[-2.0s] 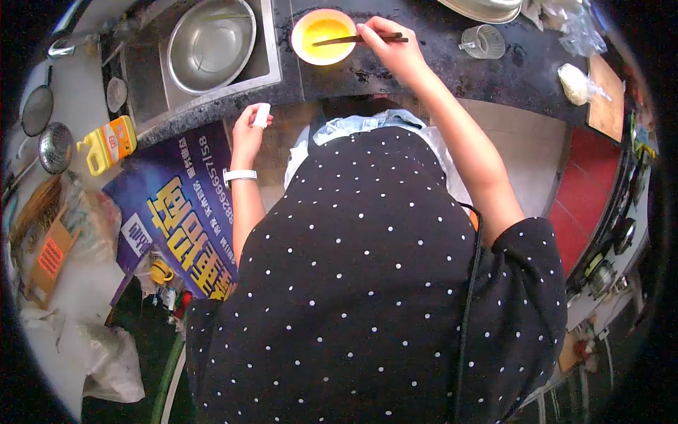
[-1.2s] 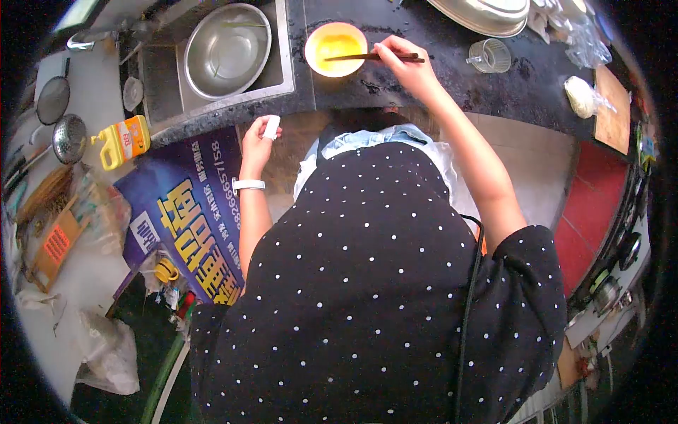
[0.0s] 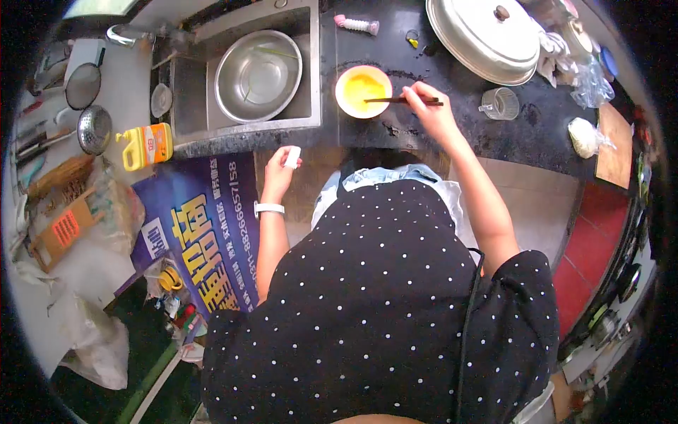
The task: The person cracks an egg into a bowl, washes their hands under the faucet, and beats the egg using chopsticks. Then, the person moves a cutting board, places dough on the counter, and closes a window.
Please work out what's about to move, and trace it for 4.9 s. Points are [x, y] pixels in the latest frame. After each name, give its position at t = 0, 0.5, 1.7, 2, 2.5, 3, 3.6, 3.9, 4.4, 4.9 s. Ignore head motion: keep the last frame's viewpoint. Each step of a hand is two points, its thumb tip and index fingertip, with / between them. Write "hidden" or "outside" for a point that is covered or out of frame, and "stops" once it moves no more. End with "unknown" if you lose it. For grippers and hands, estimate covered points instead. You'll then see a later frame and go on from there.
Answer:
pair of dark chopsticks: [403, 101] [407, 102] [405, 96] [402, 104] [403, 102] [403, 102] [411, 85] [411, 88] [405, 89] [408, 93]

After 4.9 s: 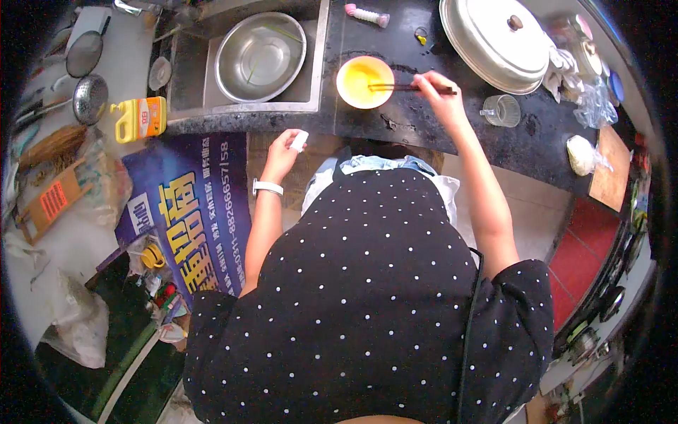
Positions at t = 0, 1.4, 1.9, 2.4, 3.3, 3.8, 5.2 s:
pair of dark chopsticks: [411, 88] [412, 82] [412, 85] [416, 81] [401, 86] [397, 87] [403, 91]
left hand: [302, 140]/[304, 134] [297, 136]/[301, 129] [297, 134]/[300, 130] [294, 137]/[296, 132] [290, 132]/[294, 128] [285, 126]/[288, 121] [297, 136]/[300, 132]

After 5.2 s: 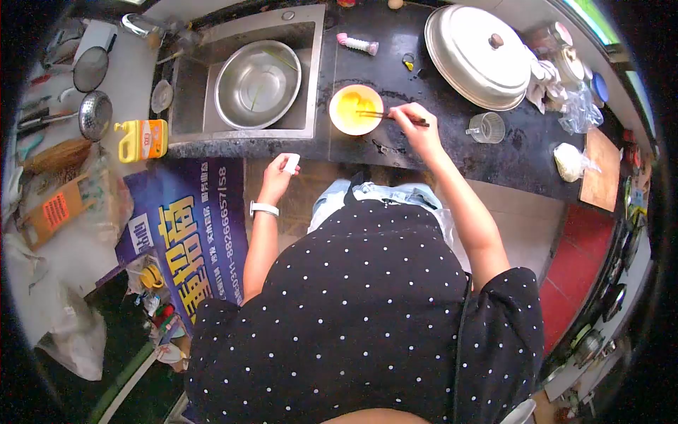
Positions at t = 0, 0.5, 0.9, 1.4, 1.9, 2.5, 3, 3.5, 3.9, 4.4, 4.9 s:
left hand: [293, 162]/[297, 158] [305, 164]/[308, 161] stops
right hand: [395, 111]/[395, 110] [399, 105]/[400, 105] [398, 103]/[398, 106] [399, 105]/[399, 108] [420, 107]/[410, 108] [414, 106]/[407, 110] [407, 105]/[402, 109] [411, 98]/[403, 103] [411, 99]/[404, 105] [412, 100]/[406, 105] [408, 104]/[403, 108]

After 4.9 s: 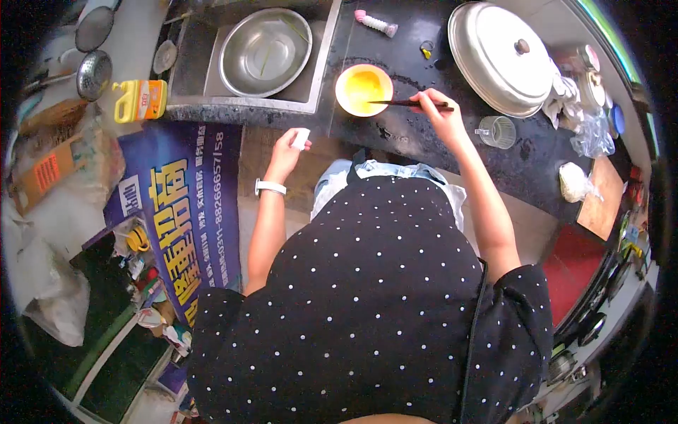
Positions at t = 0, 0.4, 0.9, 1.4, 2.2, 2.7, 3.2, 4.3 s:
small bowl of beaten egg: [364, 90] [364, 90] [364, 90] [364, 90] [364, 90] [364, 91] [386, 99] [528, 255]
pair of dark chopsticks: [410, 104] [413, 103] [373, 91] [343, 75] [328, 82] [323, 78] [335, 79] [538, 240]
left hand: [304, 135]/[308, 133] [302, 133]/[308, 131] [349, 125]/[355, 106] [360, 92]/[365, 70] [335, 78]/[337, 75] [315, 83]/[324, 79] [326, 82]/[340, 80] [540, 235]/[537, 235]
right hand: [421, 94]/[415, 97] [423, 94]/[417, 98] [378, 90]/[383, 88] [351, 90]/[350, 78] [393, 101]/[403, 96] [377, 107]/[381, 95] [396, 119]/[403, 106] [525, 268]/[524, 256]

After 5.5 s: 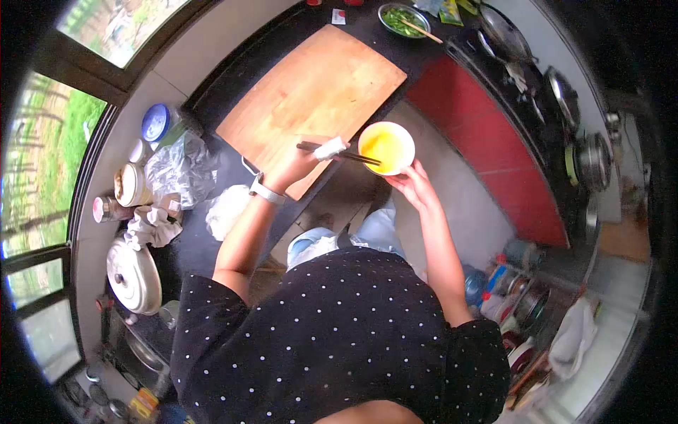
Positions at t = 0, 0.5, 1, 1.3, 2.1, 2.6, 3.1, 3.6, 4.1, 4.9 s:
small bowl of beaten egg: [387, 148] [412, 63] [401, 41] [395, 41] [410, 30] stops
pair of dark chopsticks: [339, 153] [377, 66] [370, 45] [370, 45] [397, 32] [398, 34] [404, 37] [403, 30] [403, 14] [403, 21]
small white and red sachet: [339, 17] [339, 17] [339, 17] [339, 17] [339, 17] [339, 14] [343, 8] outside stops
left hand: [330, 149]/[337, 143] [382, 60]/[386, 61] [375, 39]/[377, 40] [373, 37]/[374, 36] [401, 27]/[401, 25] [404, 29]/[405, 26] [406, 29]/[407, 27] [404, 19]/[405, 19] outside [378, 15]/[378, 18]
right hand: [400, 165]/[402, 154] [421, 74]/[415, 72] [412, 50]/[405, 48] [407, 48]/[400, 46] [424, 33]/[418, 35] [357, 8]/[350, 6] [356, 3]/[353, 4] outside [407, 4]/[399, 1] [403, 5]/[399, 7]

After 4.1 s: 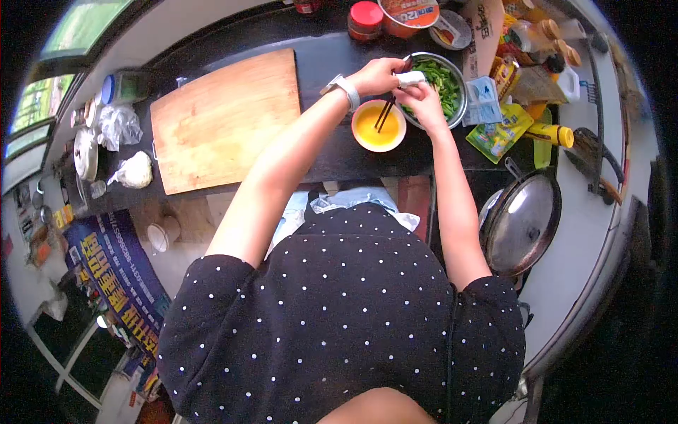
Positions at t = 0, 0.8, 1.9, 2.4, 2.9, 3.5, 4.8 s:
pair of dark chopsticks: [392, 99] [398, 102] [405, 107] stops
wooden cutting board: [228, 122] [228, 122] [228, 122] [231, 118] [215, 126] [158, 138] outside
left hand: [403, 79]/[408, 73] [334, 84]/[341, 84] [154, 169]/[160, 166] [140, 151]/[155, 150] [128, 164]/[142, 162] [81, 218]/[88, 188] [121, 170]/[122, 167]
right hand: [398, 94]/[399, 79] [408, 86]/[410, 83] [297, 116]/[297, 102] [154, 157]/[158, 155] [141, 175]/[147, 168] [81, 207]/[76, 202] unknown

